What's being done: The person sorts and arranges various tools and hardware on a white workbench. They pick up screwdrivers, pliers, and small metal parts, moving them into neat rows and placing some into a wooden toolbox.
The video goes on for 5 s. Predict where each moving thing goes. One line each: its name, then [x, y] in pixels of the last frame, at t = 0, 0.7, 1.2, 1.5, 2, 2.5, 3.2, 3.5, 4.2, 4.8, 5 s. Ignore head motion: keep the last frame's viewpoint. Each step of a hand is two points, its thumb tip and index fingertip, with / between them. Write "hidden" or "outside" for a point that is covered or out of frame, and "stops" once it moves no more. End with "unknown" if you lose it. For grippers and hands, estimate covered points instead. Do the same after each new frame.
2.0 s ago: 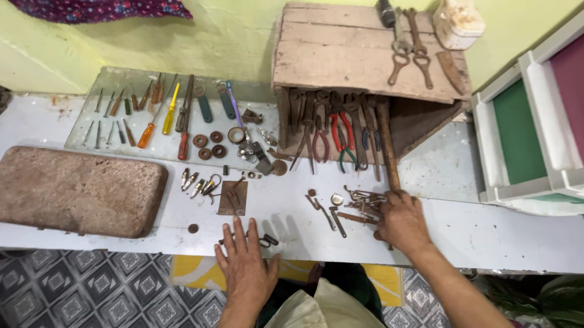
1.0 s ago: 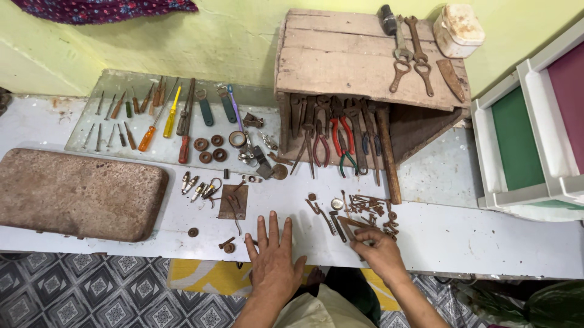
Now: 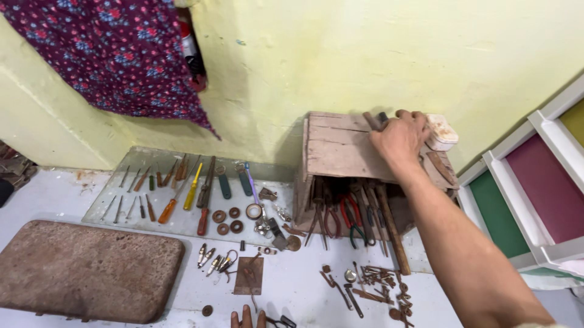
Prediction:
thick rusty chisel: hidden hidden hidden hidden hidden [334, 237] [360, 119] [369, 135] stops
left hand: [274, 321]/[254, 287] outside/[227, 308] outside/[251, 284] outside/[249, 293] [279, 322]/[260, 274] [307, 294]/[290, 251] [293, 304]/[275, 255] outside/[259, 288] outside [226, 278]/[189, 245] outside
right hand: [370, 132]/[384, 137] [370, 116]/[381, 121] [319, 211]/[333, 208] [324, 202]/[329, 197] [326, 196]/[334, 200] [355, 250]/[352, 251] [357, 132]/[371, 127] [346, 274]/[366, 240] outside outside outside

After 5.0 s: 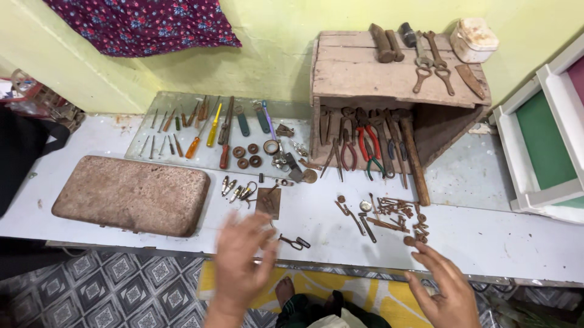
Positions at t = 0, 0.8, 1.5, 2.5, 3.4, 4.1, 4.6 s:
left hand: [274, 246]/[272, 236] [334, 289]/[326, 262] [330, 292]/[327, 282] [317, 298]/[314, 287] [253, 289]/[233, 255] [214, 239]/[215, 221] [213, 232]/[221, 221]
right hand: [407, 275]/[414, 255] [342, 195]/[348, 167] [394, 292]/[393, 277] [387, 299]/[385, 285] [354, 293]/[358, 262] [260, 235]/[250, 231] [250, 233]/[250, 228]

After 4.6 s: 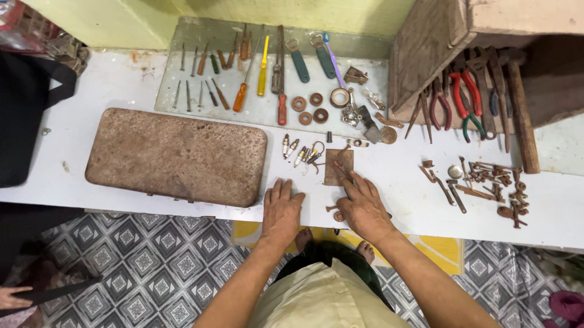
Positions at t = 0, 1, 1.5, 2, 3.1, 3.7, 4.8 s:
left hand: [294, 207]/[302, 193] [314, 189]/[309, 172] [322, 176]/[320, 178] [400, 157]/[401, 152] [388, 245]/[375, 205] [331, 251]/[314, 213] [320, 239]/[308, 214]
right hand: [343, 211]/[342, 205] [414, 204]/[418, 191] [490, 215]/[495, 206] [470, 199]/[480, 191] [416, 173]/[423, 160] [403, 153]/[415, 141] outside

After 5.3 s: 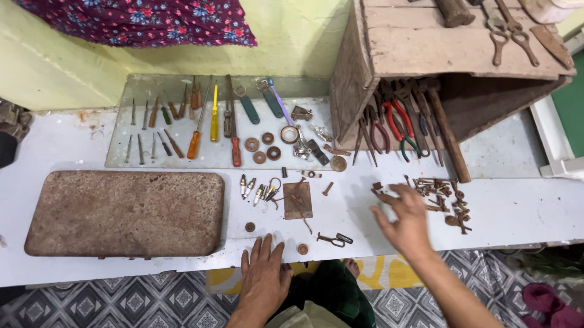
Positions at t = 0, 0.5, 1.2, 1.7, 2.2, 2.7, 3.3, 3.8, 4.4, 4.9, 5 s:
metal hose clamp: hidden hidden hidden hidden [353, 148] [396, 30] outside stops
metal hose clamp: hidden hidden [303, 166] [328, 164] [359, 146] [433, 28] outside stops
metal hose clamp: hidden hidden hidden hidden hidden hidden hidden hidden [303, 175] [363, 179] [373, 186]
left hand: [289, 273]/[281, 243] [264, 298]/[250, 270] [269, 280]/[257, 250] [291, 236]/[282, 209] [355, 148]/[353, 142] [400, 46]/[396, 36] outside [370, 15]/outside [277, 191]/[276, 179] [303, 166]/[308, 160] [310, 158]/[314, 152]
right hand: [372, 208]/[379, 196] [303, 164]/[306, 148] [308, 169]/[309, 156] [332, 164]/[334, 159] [366, 146]/[367, 138] [450, 17]/[448, 10] outside [422, 152]/[422, 144] [305, 181]/[308, 166] [353, 184]/[358, 172] [366, 193]/[370, 178]

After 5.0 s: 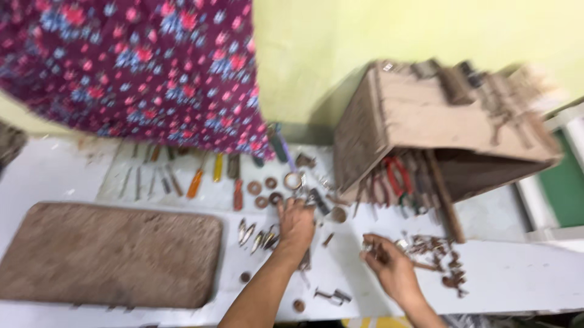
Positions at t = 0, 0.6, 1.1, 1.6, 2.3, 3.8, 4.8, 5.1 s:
metal hose clamp: [369, 246] [418, 95] [402, 84] [407, 84] [413, 83] stops
small metal hose clamp: hidden hidden hidden hidden hidden [394, 155] [417, 100] [417, 100]
left hand: [309, 213]/[313, 207] [327, 188]/[327, 185] [393, 85]/[395, 83] [345, 128]/[342, 118] [279, 236]/[280, 227] [346, 169]/[347, 163] [365, 141]/[369, 117] [294, 231]/[291, 210]
right hand: [363, 255]/[366, 239] [423, 98]/[425, 85] [416, 90]/[414, 77] [434, 94]/[444, 82] [311, 235]/[304, 226] [413, 171]/[413, 160] [451, 148]/[462, 129] [391, 249]/[392, 234]

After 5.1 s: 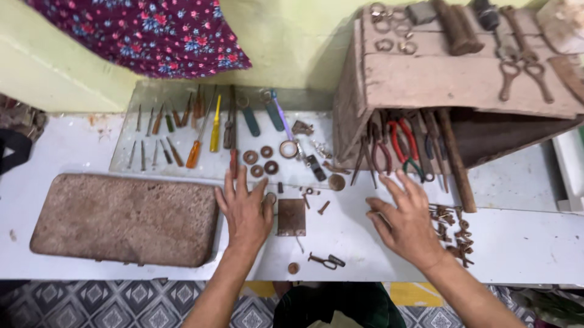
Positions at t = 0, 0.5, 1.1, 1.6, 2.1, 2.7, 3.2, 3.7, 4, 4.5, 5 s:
small metal hose clamp: hidden hidden hidden [344, 198] [366, 224] [403, 55] [407, 52] [407, 52] [407, 52] [407, 52] hidden
shiny metal clamp: hidden hidden hidden hidden hidden [373, 63] [386, 54] stops
left hand: [269, 198]/[266, 177] [266, 225]/[264, 208] [261, 235]/[260, 219] [305, 199]/[306, 192] [304, 202]/[305, 195] [400, 57]/[384, 50] [336, 100]/[316, 88] [258, 273]/[237, 239] [263, 299]/[250, 259] [304, 308]/[297, 266] [365, 312]/[346, 277]
right hand: [369, 216]/[369, 201] [326, 198]/[326, 183] [300, 164]/[301, 159] [341, 201]/[342, 195] [367, 228]/[367, 220] [424, 54]/[428, 41] [434, 215]/[438, 203] [367, 288]/[376, 269] [342, 293]/[349, 271] [403, 300]/[408, 276] [482, 299]/[486, 277]

